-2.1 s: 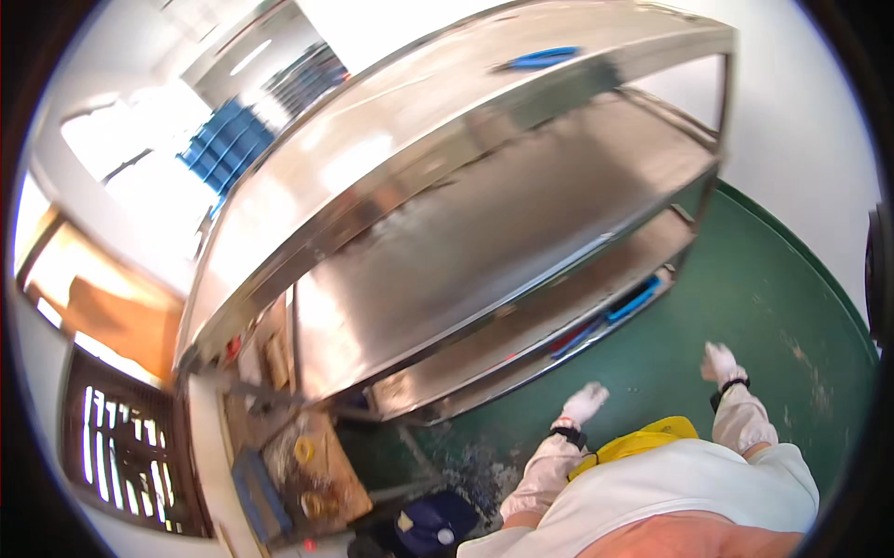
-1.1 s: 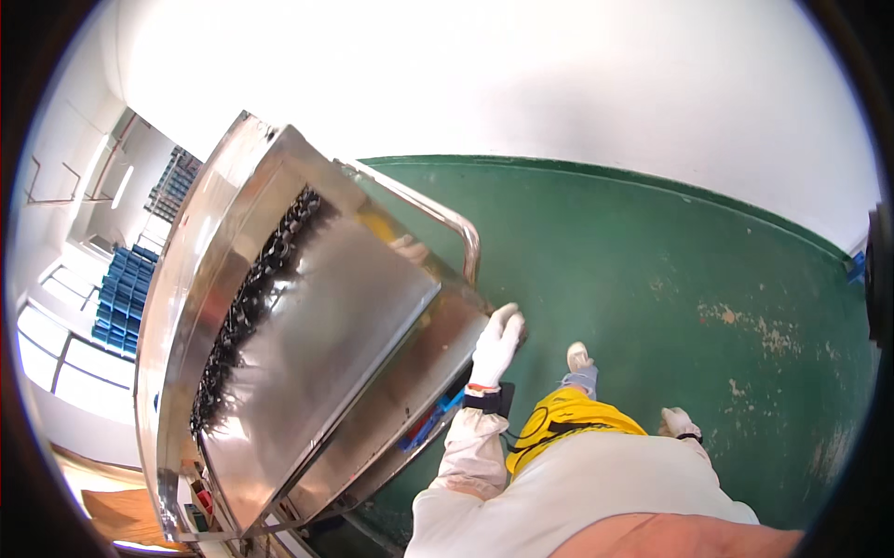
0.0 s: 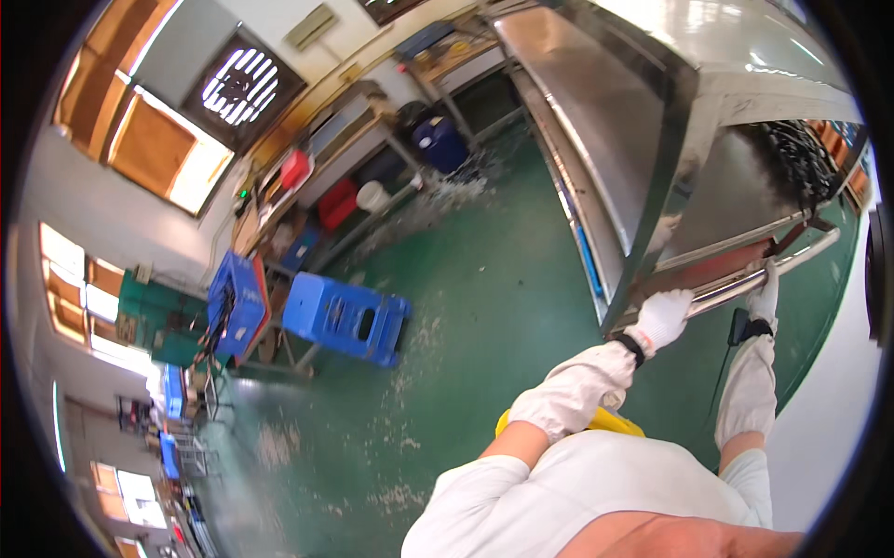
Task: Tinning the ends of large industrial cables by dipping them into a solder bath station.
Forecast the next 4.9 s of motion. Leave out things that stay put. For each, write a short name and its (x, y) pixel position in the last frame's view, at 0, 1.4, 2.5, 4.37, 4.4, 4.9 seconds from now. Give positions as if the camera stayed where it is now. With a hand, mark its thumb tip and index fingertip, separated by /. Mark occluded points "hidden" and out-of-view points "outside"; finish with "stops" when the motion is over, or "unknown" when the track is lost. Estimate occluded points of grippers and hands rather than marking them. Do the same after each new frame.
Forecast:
stainless steel shelf cart: (684, 160) (569, 199) (514, 203) (522, 164) stops
left hand: (682, 317)/(684, 300) (434, 293)/(438, 292) (375, 308)/(373, 306) (623, 463)/(618, 460) (634, 452)/(630, 450) (703, 378)/(693, 384)
right hand: (769, 262)/(764, 258) (548, 299)/(540, 300) (474, 374)/(472, 367) (800, 400)/(795, 401) (806, 391)/(801, 393) (860, 326)/(859, 329)

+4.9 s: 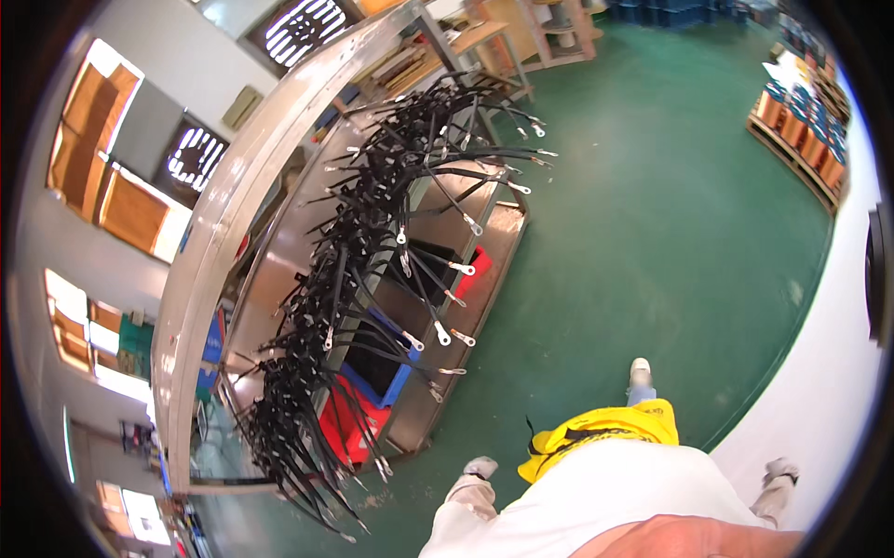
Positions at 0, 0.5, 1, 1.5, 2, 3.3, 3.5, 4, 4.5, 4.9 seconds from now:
stainless steel shelf cart: (342, 272) (342, 272) (363, 264) (371, 265) (391, 258) (413, 270) (427, 279) (395, 279) stops
left hand: (495, 464)/(493, 463) (507, 342)/(508, 343) (453, 249)/(444, 251) (433, 277)/(428, 276) (465, 261)/(453, 271) (660, 318)/(652, 332) (697, 292)/(688, 306) (736, 274)/(732, 282) (687, 392)/(688, 394) (621, 504)/(627, 497)
right hand: (770, 468)/(769, 469) (722, 175)/(721, 171) (677, 155)/(676, 154) (607, 83)/(605, 83) (542, 71)/(537, 74) (473, 77)/(469, 77) (469, 82)/(463, 81) (557, 141)/(549, 143) (605, 253)/(607, 252) (549, 380)/(549, 373)

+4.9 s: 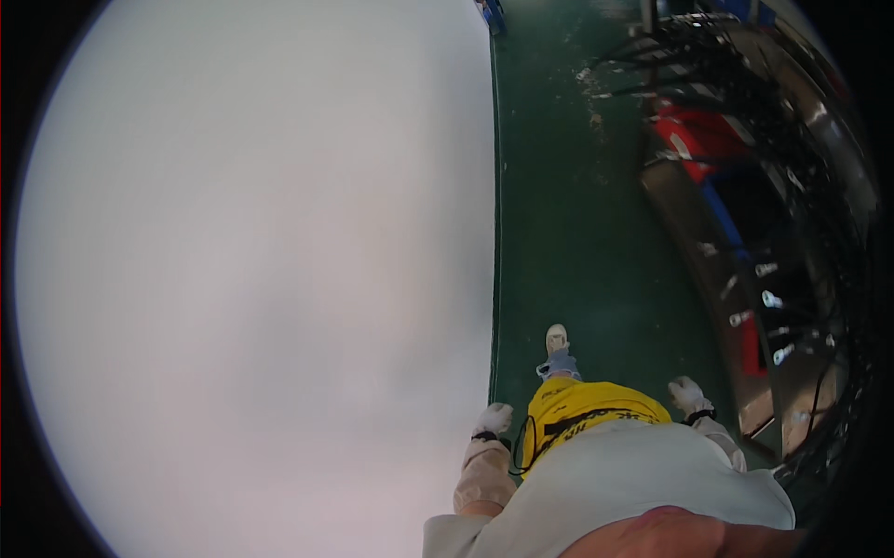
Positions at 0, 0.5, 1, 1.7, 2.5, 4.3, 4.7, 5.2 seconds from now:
stainless steel shelf cart: (768, 230) (768, 230) (768, 230) (768, 230) (758, 212) (838, 194) stops
blue plastic crate of cables: hidden (738, 17) (738, 17) (738, 17) (738, 17) (729, 10) (730, 6) (719, 3)
red-topped wheeled stand: hidden hidden (721, 38) (721, 38) (721, 38) (742, 45) (743, 39) (735, 35)
left hand: (510, 407)/(512, 411) (554, 240)/(551, 241) (505, 155)/(503, 161) (542, 85)/(541, 89) (562, 58)/(561, 61) (726, 28)/(728, 24) (712, 18)/(716, 15) (687, 3)/(694, 5)
right hand: (674, 387)/(675, 386) (690, 252)/(692, 248) (621, 252)/(626, 254) (602, 174)/(606, 181) (706, 95)/(726, 90) (733, 50)/(736, 52) (760, 64)/(762, 67) (806, 70)/(809, 74)

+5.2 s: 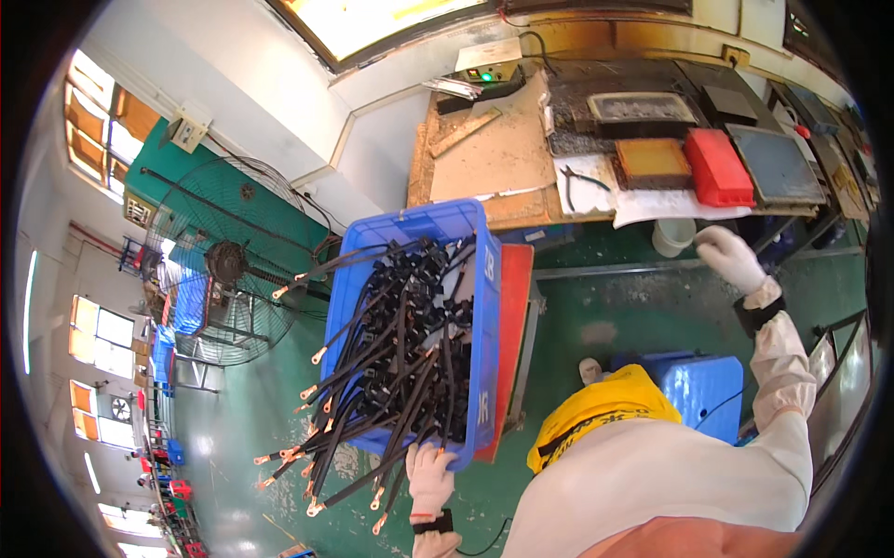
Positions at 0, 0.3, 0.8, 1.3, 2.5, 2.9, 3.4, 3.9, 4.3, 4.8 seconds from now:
blue plastic crate of cables: (412, 335) (415, 316) (412, 308) (400, 327) (429, 310) stops
red-topped wheeled stand: (507, 349) (513, 311) stops
small metal scraper: hidden hidden hidden hidden (736, 138) (638, 101) (622, 119) (653, 120) (686, 124) (710, 117)
left hand: (447, 469)/(452, 455) (502, 398)/(488, 379) (492, 345)/(463, 328) (446, 345)/(436, 355) (447, 354)/(435, 366) (453, 352)/(441, 364) (458, 349)/(446, 362) (450, 351)/(439, 361) stops
right hand: (706, 250)/(701, 239) (640, 277)/(637, 271) (751, 198)/(750, 200) (742, 154)/(740, 152) (741, 123)/(740, 123) (654, 80)/(647, 83) (636, 100)/(632, 102) (664, 100)/(661, 102) (691, 104)/(687, 106) (705, 101)/(702, 105)

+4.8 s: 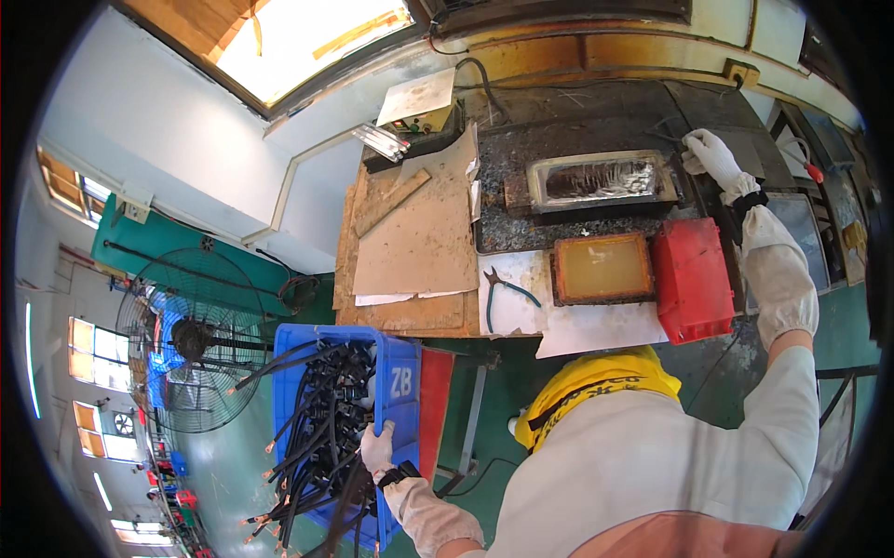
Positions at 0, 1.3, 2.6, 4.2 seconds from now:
left hand: (389, 422)/(383, 427) (385, 420)/(378, 423) (386, 419)/(378, 423) (416, 437)/(405, 448)
right hand: (688, 142)/(684, 145) (690, 152)/(685, 151) (697, 145)/(692, 143) (706, 252)/(694, 233)

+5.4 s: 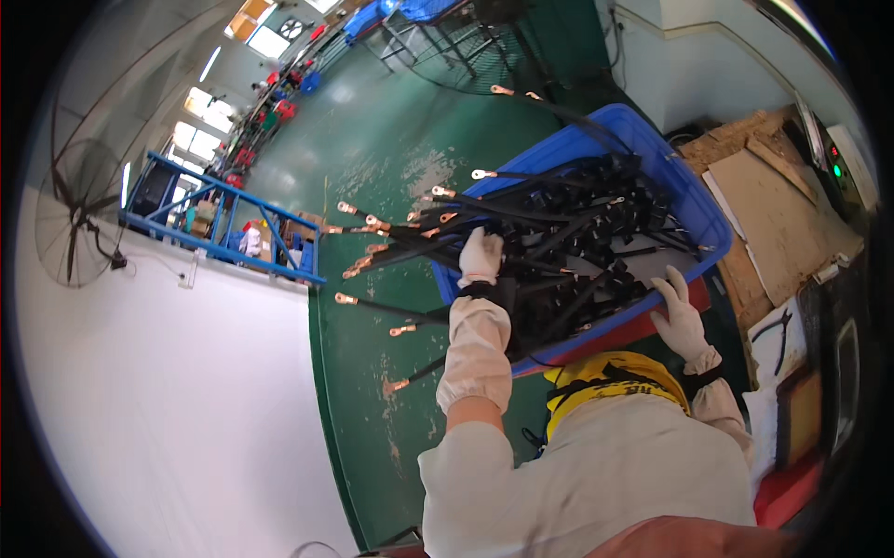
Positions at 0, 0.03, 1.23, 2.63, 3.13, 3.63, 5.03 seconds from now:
black cable with copper ends: (510, 261) (510, 261) (673, 261) (788, 343) (748, 416) (720, 422) (758, 405)
left hand: (504, 239)/(498, 234) (491, 240)/(485, 237) (670, 239)/(695, 251) (732, 214)/(743, 226) (757, 341)/(739, 364) (753, 345)/(745, 355) (787, 338)/(776, 336)
right hand: (660, 312)/(659, 279) (659, 312)/(659, 279) (697, 300)/(716, 255) (778, 420)/(793, 408) (780, 440)/(796, 433) (763, 431)/(766, 413) (794, 427)/(801, 418)

